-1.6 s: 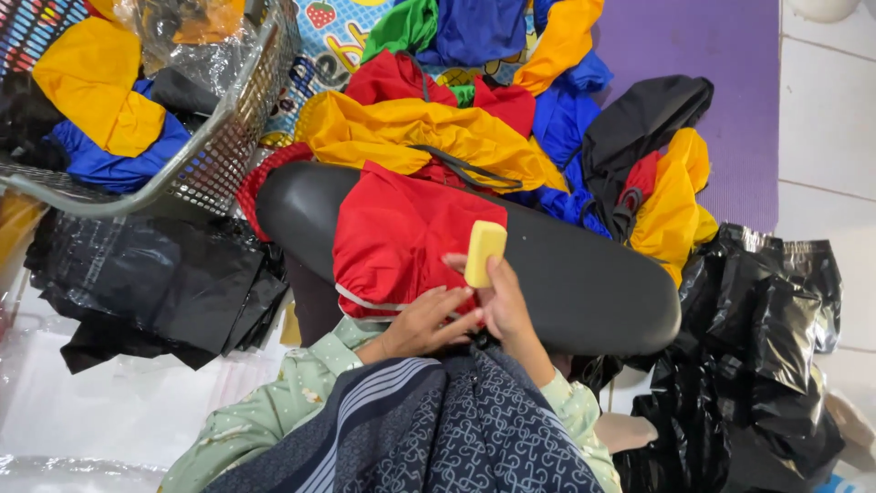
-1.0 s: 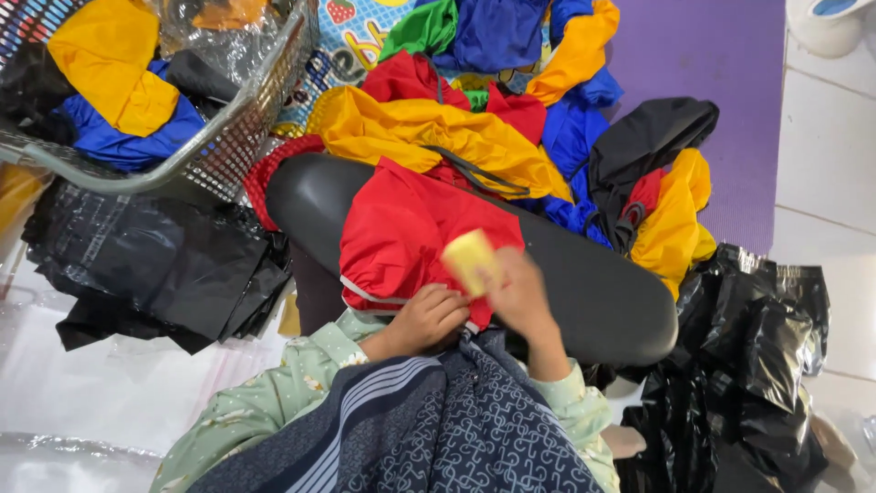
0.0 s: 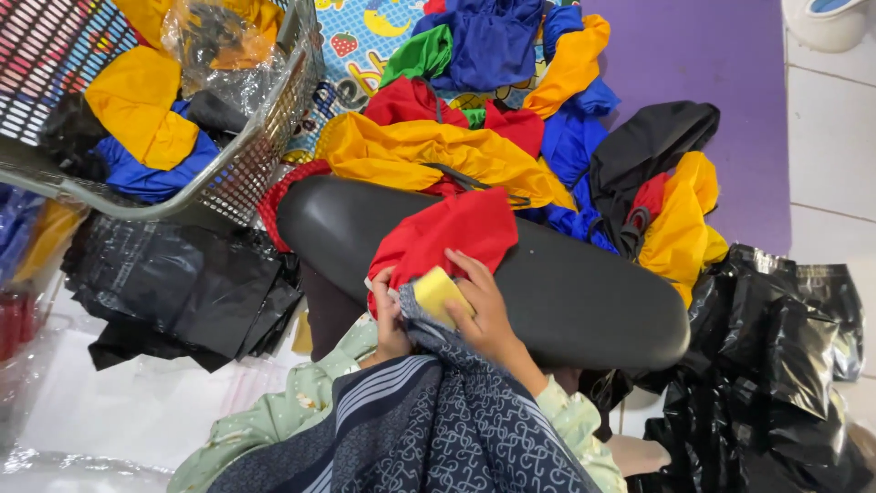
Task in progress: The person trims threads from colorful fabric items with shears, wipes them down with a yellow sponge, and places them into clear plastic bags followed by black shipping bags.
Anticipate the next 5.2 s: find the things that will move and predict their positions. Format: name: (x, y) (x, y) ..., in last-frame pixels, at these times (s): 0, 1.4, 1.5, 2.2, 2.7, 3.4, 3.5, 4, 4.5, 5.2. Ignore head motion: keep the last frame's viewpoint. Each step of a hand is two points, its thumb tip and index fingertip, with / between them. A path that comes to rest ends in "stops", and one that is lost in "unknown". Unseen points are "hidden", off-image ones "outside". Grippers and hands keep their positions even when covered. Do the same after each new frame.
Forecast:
yellow sponge: (441, 296) (446, 237) (505, 219) (598, 241) (457, 286) (538, 231) (554, 230) (491, 270) (566, 293) (551, 278)
red fabric cover with gray trim: (445, 244) (453, 265) (453, 264) (441, 241) (491, 269) (480, 279) (479, 276) (482, 273) (494, 288) (473, 310)
left hand: (401, 294)/(389, 271) (411, 302)/(399, 264) (414, 302)/(399, 265) (420, 300)/(410, 270) (463, 331)/(472, 326) (473, 328)/(478, 322) (474, 326)/(477, 321) (516, 313)/(525, 308) (497, 274)/(512, 246) (482, 308)/(474, 286)
right hand: (446, 305)/(449, 298) (447, 251)/(468, 252) (491, 232)/(514, 241) (590, 249)/(603, 262) (471, 296)/(480, 290) (523, 239)/(546, 247) (543, 237)/(554, 250) (511, 278)/(495, 285) (557, 297)/(562, 289) (544, 279)/(560, 293)

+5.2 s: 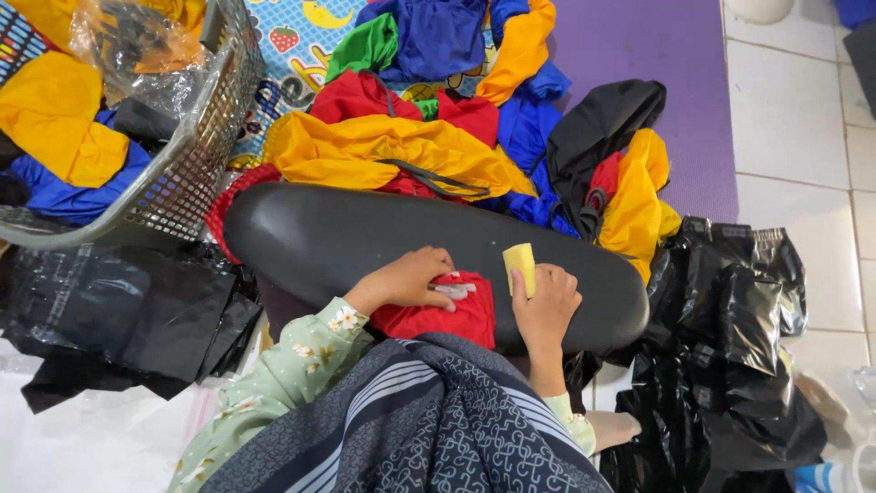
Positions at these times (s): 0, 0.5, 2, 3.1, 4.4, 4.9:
yellow sponge: (519, 268) (577, 258) (520, 276) (488, 255) stops
red fabric cover with gray trim: (443, 310) (452, 288) (461, 295) (343, 292) (366, 291) (366, 291)
clear plastic bag: hidden hidden hidden hidden (163, 412) (296, 233)
left hand: (452, 307)/(442, 284) (441, 320)/(459, 292) (433, 318)/(445, 307) (416, 276)/(404, 251) (109, 422)/(121, 439) (295, 251)/(293, 253)
right hand: (512, 271)/(529, 283) (574, 266)/(570, 273) (512, 287)/(526, 301) (406, 321)/(430, 267) (395, 320)/(389, 265) (395, 323)/(390, 265)

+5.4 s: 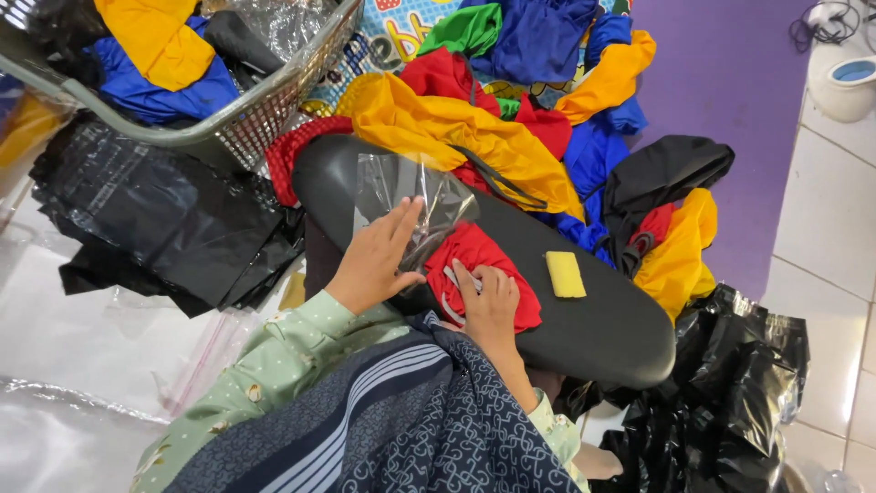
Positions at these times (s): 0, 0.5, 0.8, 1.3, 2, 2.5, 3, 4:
red fabric cover with gray trim: (480, 274) (480, 274) (480, 274) (480, 274) (517, 285) (530, 292) (541, 285) (536, 300)
clear plastic bag: (411, 208) (399, 218) (396, 213) (424, 237) (396, 209) (390, 213) (390, 210) (391, 192)
left hand: (425, 279)/(419, 199) (377, 227)/(389, 215) (447, 275)/(456, 241) (458, 253)/(460, 257) (448, 287)/(447, 287) (464, 286)/(472, 254) (456, 283)/(480, 265) (447, 242)/(464, 229)
right hand: (436, 322)/(456, 260) (474, 318)/(482, 280) (477, 317)/(482, 280) (488, 315)/(489, 281) (504, 303)/(505, 278) (499, 306)/(507, 279) (525, 313)/(541, 286) (489, 303)/(479, 288)

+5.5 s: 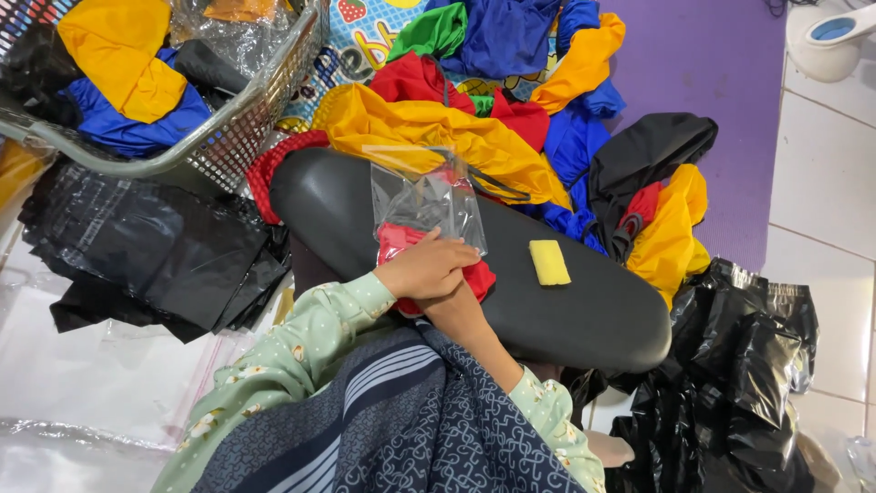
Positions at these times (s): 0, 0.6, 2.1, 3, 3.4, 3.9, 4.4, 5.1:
red fabric cover with gray trim: (428, 264) (418, 265) (449, 285) (446, 241) (447, 213) (455, 225) (465, 233) (449, 273)
clear plastic bag: (426, 216) (431, 224) (451, 248) (447, 243) (448, 245) (459, 257) (466, 265) (450, 296)
left hand: (455, 274)/(478, 266) (464, 285)/(485, 281) (428, 335)/(421, 322) (416, 328)/(420, 327) (414, 328)/(417, 329) (413, 329)/(404, 345) (408, 249)/(416, 222) (392, 295)/(392, 290)
right hand: (411, 291)/(403, 289) (420, 296)/(410, 294) (434, 327)/(432, 300) (428, 305)/(434, 268) (411, 266)/(435, 223) (535, 347)/(538, 321) (499, 276)/(508, 252) (492, 322)/(482, 320)

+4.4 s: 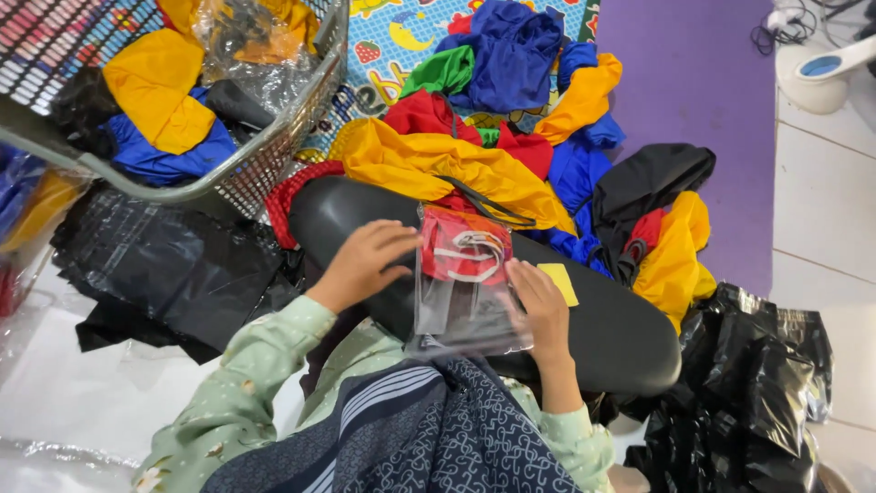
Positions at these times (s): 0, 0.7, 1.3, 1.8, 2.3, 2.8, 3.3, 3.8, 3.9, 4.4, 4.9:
red fabric cover with gray trim: (465, 248) (451, 287) (450, 279) (451, 281) (426, 272) (432, 273) (441, 272) (451, 256) (460, 250) (433, 282) (429, 268)
clear plastic bag: (467, 279) (452, 311) (457, 262) (448, 268) (438, 251) (438, 254) (438, 252) (455, 250) (463, 247) (433, 282) (430, 268)
left hand: (412, 265)/(419, 239) (396, 309)/(396, 305) (407, 264)/(401, 259) (474, 296)/(487, 274) (448, 290)/(454, 255) (443, 284)/(451, 254) (437, 281)/(423, 239) (424, 265)/(411, 213) (426, 258)/(431, 230) (406, 319)/(400, 317) (406, 277)/(393, 286)
right hand: (499, 290)/(507, 266) (493, 335)/(484, 333) (497, 289)/(494, 294) (501, 291)/(506, 287) (444, 290)/(456, 251) (448, 283)/(456, 254) (446, 284)/(475, 243) (490, 270)/(550, 229) (496, 272)/(534, 240) (472, 314)/(482, 286) (434, 319)/(435, 296)

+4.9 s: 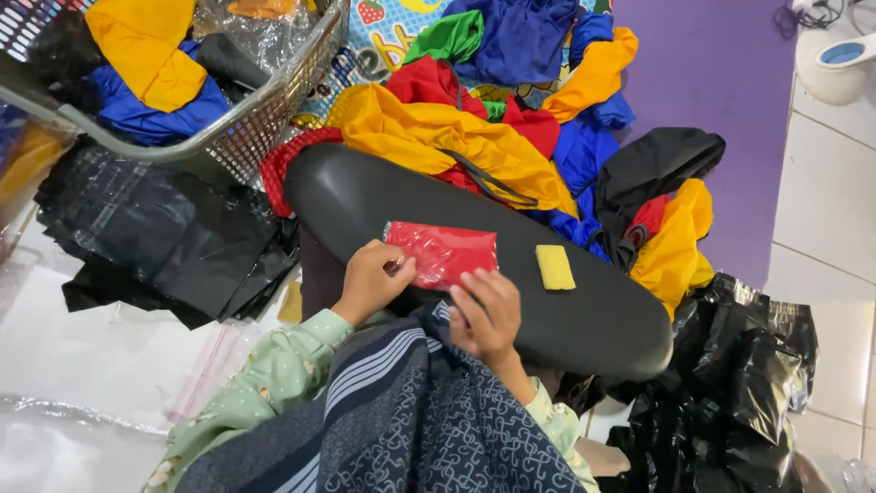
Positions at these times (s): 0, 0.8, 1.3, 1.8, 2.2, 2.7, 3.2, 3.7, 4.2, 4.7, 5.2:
red fabric cover with gray trim: (439, 256) (429, 249) (435, 253) (435, 253) (435, 253) (435, 253) (454, 281) (524, 345) (520, 310) (521, 314) (498, 296)
clear plastic bag: (439, 256) (432, 249) (437, 254) (437, 254) (437, 254) (437, 254) (454, 281) (524, 345) (519, 313) (521, 314) (498, 296)
black shipping bag: hidden (157, 235) (157, 235) (157, 235) (168, 232) (168, 241) (416, 293) (476, 274) (449, 263) (459, 260) (491, 297)
left hand: (415, 264)/(400, 272) (405, 257)/(385, 246) (349, 264)/(340, 245) (246, 273)/(229, 254) (247, 283)/(248, 271) (258, 270)/(241, 272) (415, 260)/(421, 272) (358, 221)/(372, 208) (352, 222)/(336, 200) (445, 329)/(479, 274) (412, 276)/(417, 285)
right hand: (444, 309)/(446, 286) (427, 252)/(424, 220) (426, 250)/(427, 221) (436, 254)/(437, 225) (436, 254)/(437, 225) (434, 253)/(435, 224) (449, 280)/(458, 251) (505, 296)/(520, 284) (507, 288)/(526, 273) (506, 288)/(524, 275) (497, 282)/(521, 275)

